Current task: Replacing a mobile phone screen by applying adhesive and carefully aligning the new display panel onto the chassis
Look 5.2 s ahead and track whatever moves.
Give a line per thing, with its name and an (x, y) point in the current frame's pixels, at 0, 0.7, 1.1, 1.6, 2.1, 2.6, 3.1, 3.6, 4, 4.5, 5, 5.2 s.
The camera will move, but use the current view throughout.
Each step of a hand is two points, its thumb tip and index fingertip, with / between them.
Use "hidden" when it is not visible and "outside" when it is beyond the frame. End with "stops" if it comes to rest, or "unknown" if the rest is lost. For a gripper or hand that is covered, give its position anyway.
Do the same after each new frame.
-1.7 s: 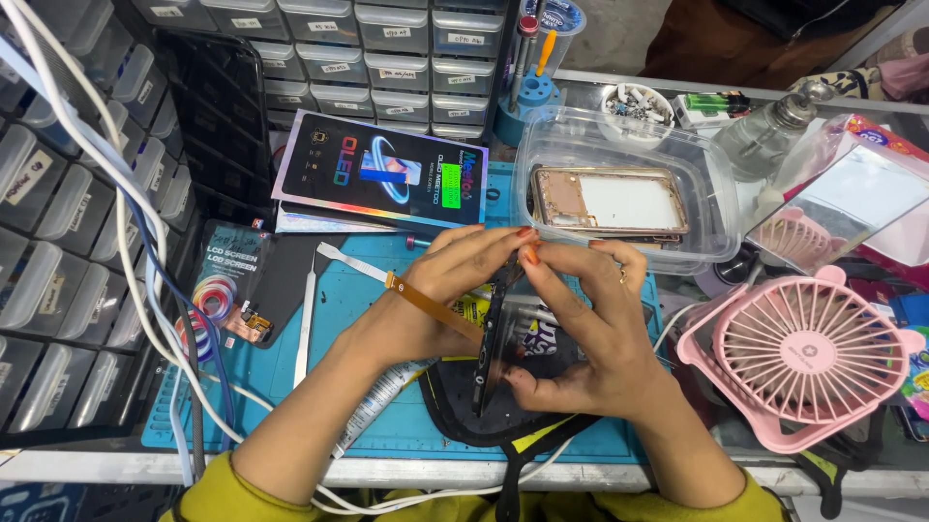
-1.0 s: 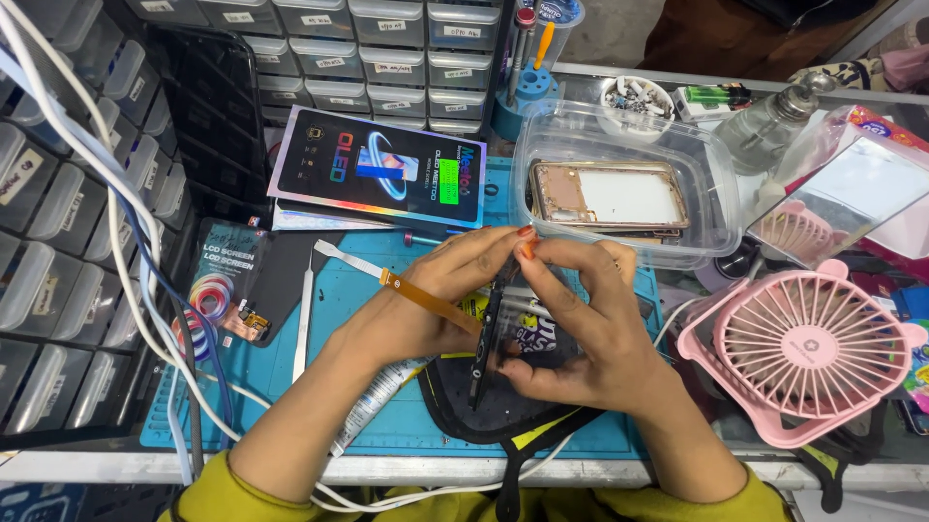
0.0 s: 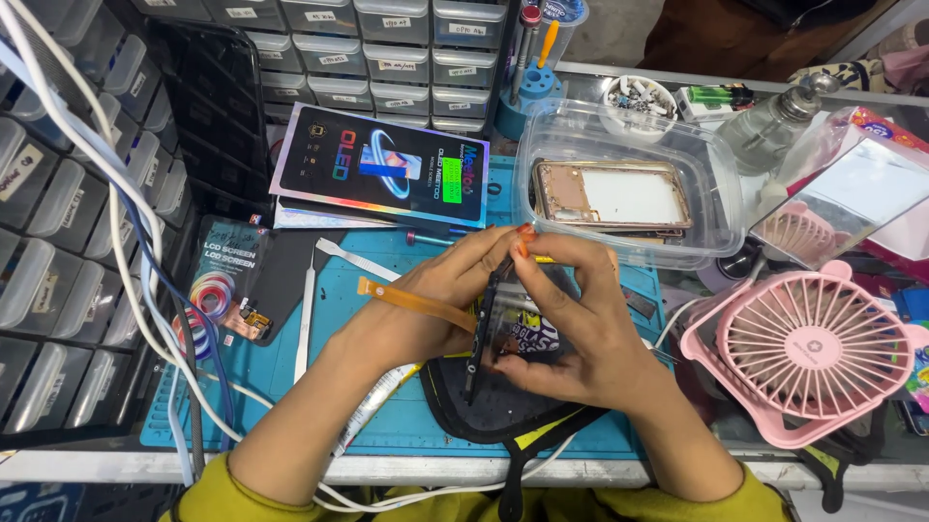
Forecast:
black phone body with new screen and orange battery: (485, 328) (483, 310) (478, 302) (469, 260) (465, 254) (463, 236) (470, 221) (478, 234) (472, 242) (472, 248) stops
left hand: (475, 332)/(522, 229) (525, 336)/(536, 241) (526, 357)/(536, 304) (493, 346)/(514, 231) (498, 361)/(523, 276) (492, 321)/(498, 230) (413, 202)/(434, 230) (419, 209)/(438, 235) (436, 214)/(441, 218) (442, 219)/(444, 220) (448, 215)/(449, 226) (434, 193)/(444, 212)
right hand: (494, 359)/(514, 260) (474, 347)/(535, 252) (471, 348)/(528, 249) (559, 285)/(523, 265) (534, 310)/(509, 280) (537, 278)/(520, 239) (527, 276)/(521, 244) (528, 273)/(523, 255) (522, 279)/(519, 262) (515, 281)/(508, 270) (516, 279)/(508, 273) (515, 282)/(508, 280)

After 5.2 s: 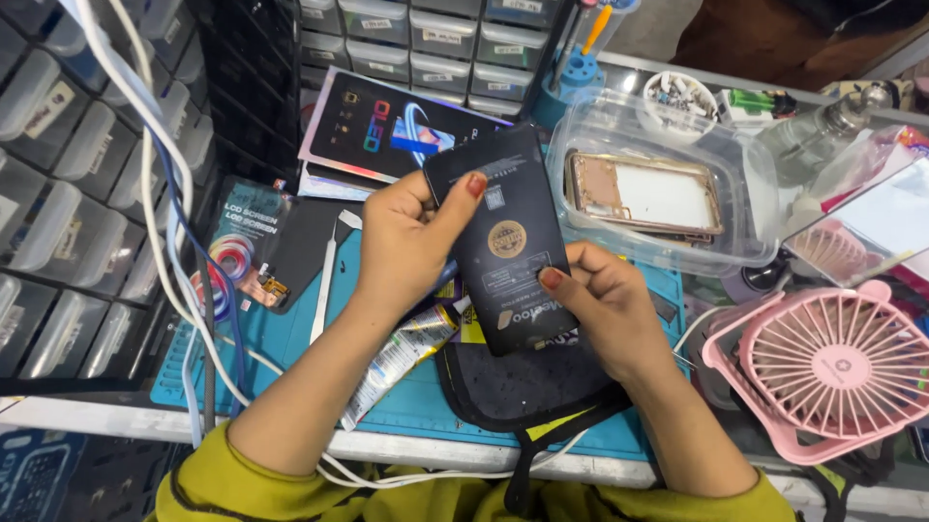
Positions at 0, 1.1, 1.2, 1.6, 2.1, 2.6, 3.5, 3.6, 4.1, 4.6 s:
black phone body with new screen and orange battery: (504, 238) (495, 213) (495, 210) (494, 211) (508, 220) (550, 253) (542, 212) (543, 209) (583, 248) (590, 260)
left hand: (472, 173)/(479, 195) (437, 162)/(447, 175) (440, 150)/(456, 164) (431, 157)/(456, 165) (380, 151)/(505, 167) (474, 243)/(524, 203) (524, 258)/(518, 216) (522, 256)/(515, 214) (546, 294)/(558, 249) (543, 300)/(564, 262)
right hand: (543, 272)/(535, 270) (524, 306)/(535, 245) (521, 304)/(534, 240) (528, 302)/(544, 243) (591, 265)/(582, 248) (644, 250)/(652, 233) (582, 311)/(679, 167) (536, 309)/(653, 171) (588, 242)/(619, 191) (598, 240)/(612, 210)

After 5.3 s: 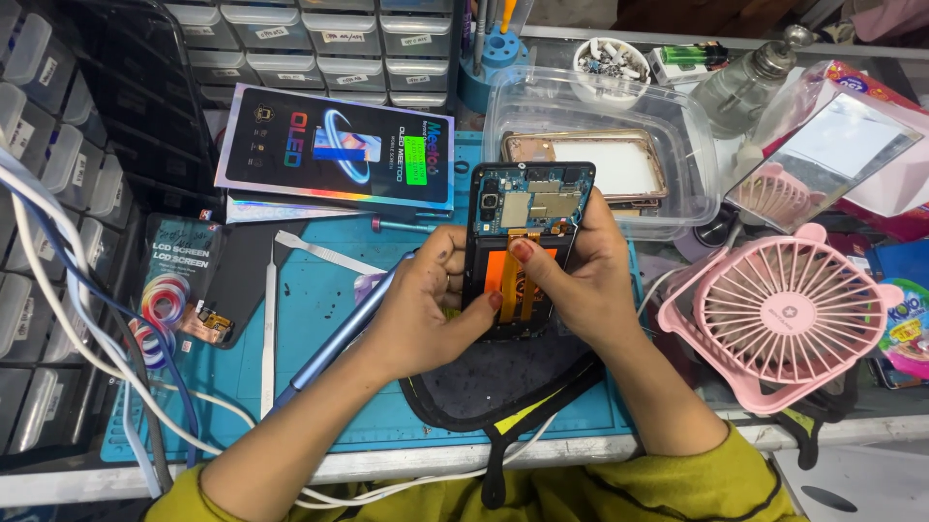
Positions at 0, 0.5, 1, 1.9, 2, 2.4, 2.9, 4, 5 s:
black phone body with new screen and orange battery: (523, 249) (519, 253) (523, 257) (525, 259) (524, 259) (526, 262) (511, 252) (338, 142) (346, 165)
left hand: (493, 297)/(496, 256) (489, 294)/(490, 258) (488, 296)/(488, 262) (494, 295)/(495, 260) (496, 296)/(495, 257) (490, 302)/(490, 264) (492, 291)/(486, 259) (324, 178)/(282, 139) (337, 201)/(322, 164)
right hand: (514, 241)/(532, 194) (515, 247)/(525, 212) (517, 247)/(530, 223) (527, 262)/(535, 217) (521, 265)/(535, 224) (515, 259)/(539, 236) (542, 246)/(528, 199) (491, 306)/(484, 257) (546, 209)/(548, 176)

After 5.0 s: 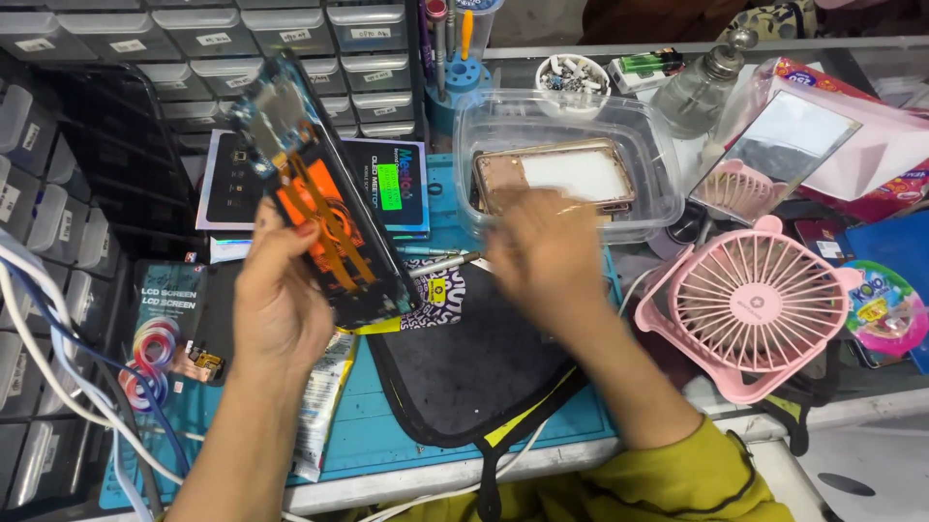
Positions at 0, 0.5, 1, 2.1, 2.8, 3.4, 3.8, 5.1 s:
black phone body with new screen and orange battery: (322, 196) (407, 229) (425, 234) (459, 237) (451, 254) (491, 296) (494, 298) (479, 321)
rose-gold phone midframe: (555, 175) (553, 190) (529, 130) (452, 232) (447, 250) (488, 293) (492, 294) (475, 318)
left hand: (315, 230)/(300, 197) (405, 249)/(387, 207) (431, 267)/(408, 216) (449, 323)/(465, 235) (417, 252)/(445, 226) (433, 261)/(471, 263) (443, 275)/(478, 294) (438, 273)/(444, 262)
right hand: (519, 220)/(517, 190) (548, 218)/(559, 220) (546, 204)/(532, 185) (436, 290)/(438, 256) (473, 266)/(466, 252) (554, 197)/(517, 202) (563, 204)/(531, 215) (545, 245)/(521, 250)

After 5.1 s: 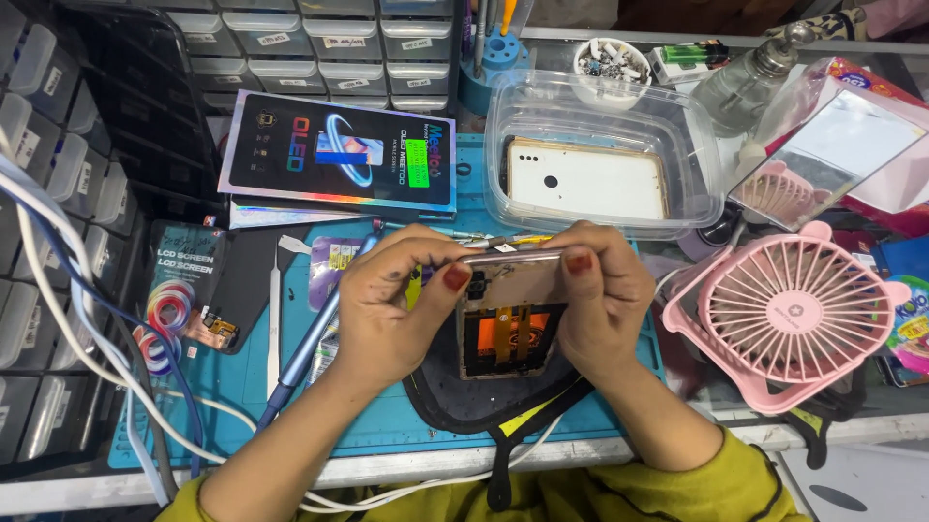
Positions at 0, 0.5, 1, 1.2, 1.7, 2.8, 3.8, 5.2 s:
black phone body with new screen and orange battery: (511, 316) (548, 276) (455, 172) (404, 138) (415, 140) (415, 139) (428, 151) (459, 283)
rose-gold phone midframe: (511, 313) (548, 273) (454, 168) (403, 135) (414, 137) (413, 136) (426, 148) (460, 281)
left hand: (473, 263)/(479, 251) (499, 291)/(500, 293) (400, 202)/(411, 205) (369, 188)/(380, 188) (387, 193)/(395, 191) (399, 205)/(403, 194) (397, 205)/(406, 196) (436, 264)/(416, 244)
right hand: (587, 241)/(559, 244) (651, 187)/(616, 201) (586, 203)/(507, 207) (517, 242)/(494, 234) (521, 236)/(498, 230) (471, 270)/(463, 300) (508, 275)/(459, 319) (459, 334)/(475, 277)

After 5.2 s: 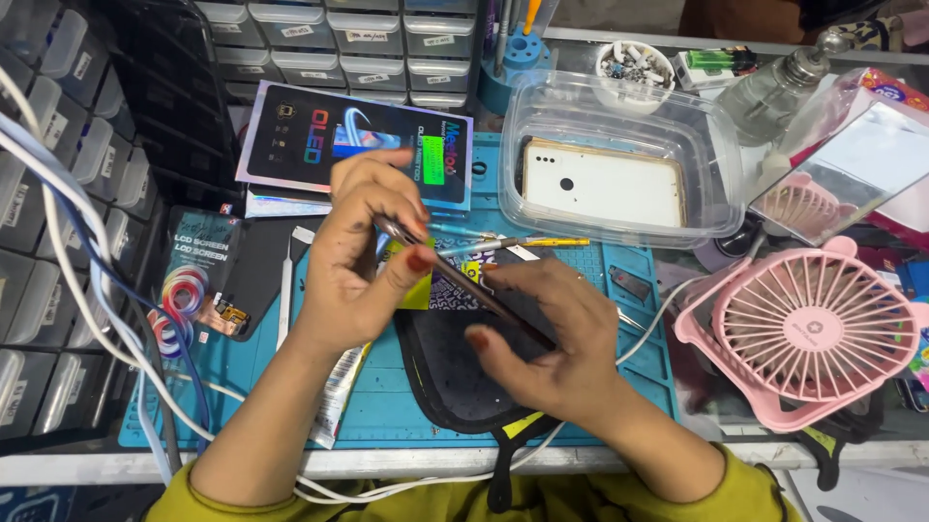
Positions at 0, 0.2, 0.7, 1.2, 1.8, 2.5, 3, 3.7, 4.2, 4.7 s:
black phone body with new screen and orange battery: (467, 284) (477, 296) (470, 278) (500, 318) (497, 318) (465, 278) (470, 276) (468, 275) stops
rose-gold phone midframe: (469, 283) (479, 295) (472, 277) (502, 317) (501, 317) (475, 264) (480, 259) (476, 256) stops
left hand: (445, 264)/(426, 243) (474, 288)/(454, 267) (457, 242)/(443, 223) (442, 306)/(471, 240) (441, 260)/(453, 261) (429, 225)/(441, 221) (435, 219)/(444, 214) stops
right hand: (465, 337)/(484, 279) (483, 315)/(488, 298) (466, 304)/(492, 245) (497, 284)/(474, 282) (515, 269)/(478, 276) (521, 311)/(495, 263) (506, 284)/(495, 261) (496, 286)/(494, 260) (501, 282)/(488, 265) (506, 282)/(487, 264)

